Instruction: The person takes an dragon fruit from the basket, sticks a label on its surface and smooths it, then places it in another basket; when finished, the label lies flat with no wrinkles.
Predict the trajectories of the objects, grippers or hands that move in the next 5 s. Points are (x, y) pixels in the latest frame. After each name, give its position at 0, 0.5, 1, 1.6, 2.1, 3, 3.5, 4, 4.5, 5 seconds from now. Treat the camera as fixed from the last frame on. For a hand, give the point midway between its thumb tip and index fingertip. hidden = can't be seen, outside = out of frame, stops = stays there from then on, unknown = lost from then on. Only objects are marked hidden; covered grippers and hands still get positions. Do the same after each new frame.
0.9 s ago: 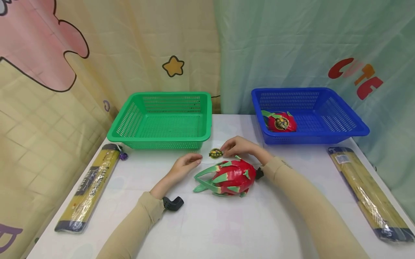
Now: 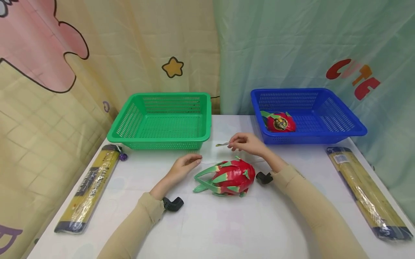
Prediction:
red and green dragon fruit: (232, 178) (232, 178) (230, 172) stops
black and gold sticker label: (223, 145) (245, 147) (244, 155) (238, 166) (237, 168) (237, 172) (235, 173) stops
left hand: (200, 159) (228, 165) (232, 172) (228, 173) unknown
right hand: (230, 145) (248, 143) (248, 155) (243, 167) (242, 169) (232, 163) (229, 167) (230, 163) (235, 159) (228, 166)

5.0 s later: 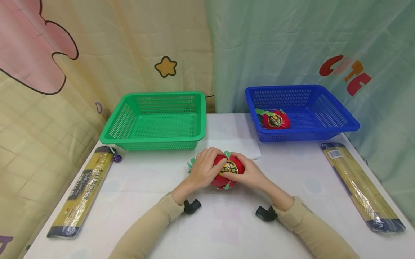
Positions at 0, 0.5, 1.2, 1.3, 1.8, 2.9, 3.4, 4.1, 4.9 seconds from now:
left hand: (224, 158) (223, 158) (227, 167) (226, 167) (225, 167) (223, 160) (223, 159) (224, 159) (225, 167)
right hand: (224, 165) (224, 163) (228, 157) (228, 158) (227, 162) (227, 161) (228, 159) (224, 163) (228, 159)

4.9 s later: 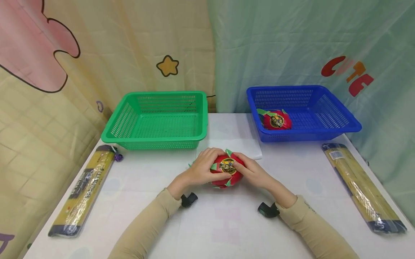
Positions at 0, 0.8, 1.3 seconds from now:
red and green dragon fruit: (224, 170) (241, 175) (292, 117)
black and gold sticker label: (228, 166) (249, 171) (308, 120)
left hand: (227, 166) (226, 158) (232, 135)
right hand: (229, 159) (250, 163) (313, 114)

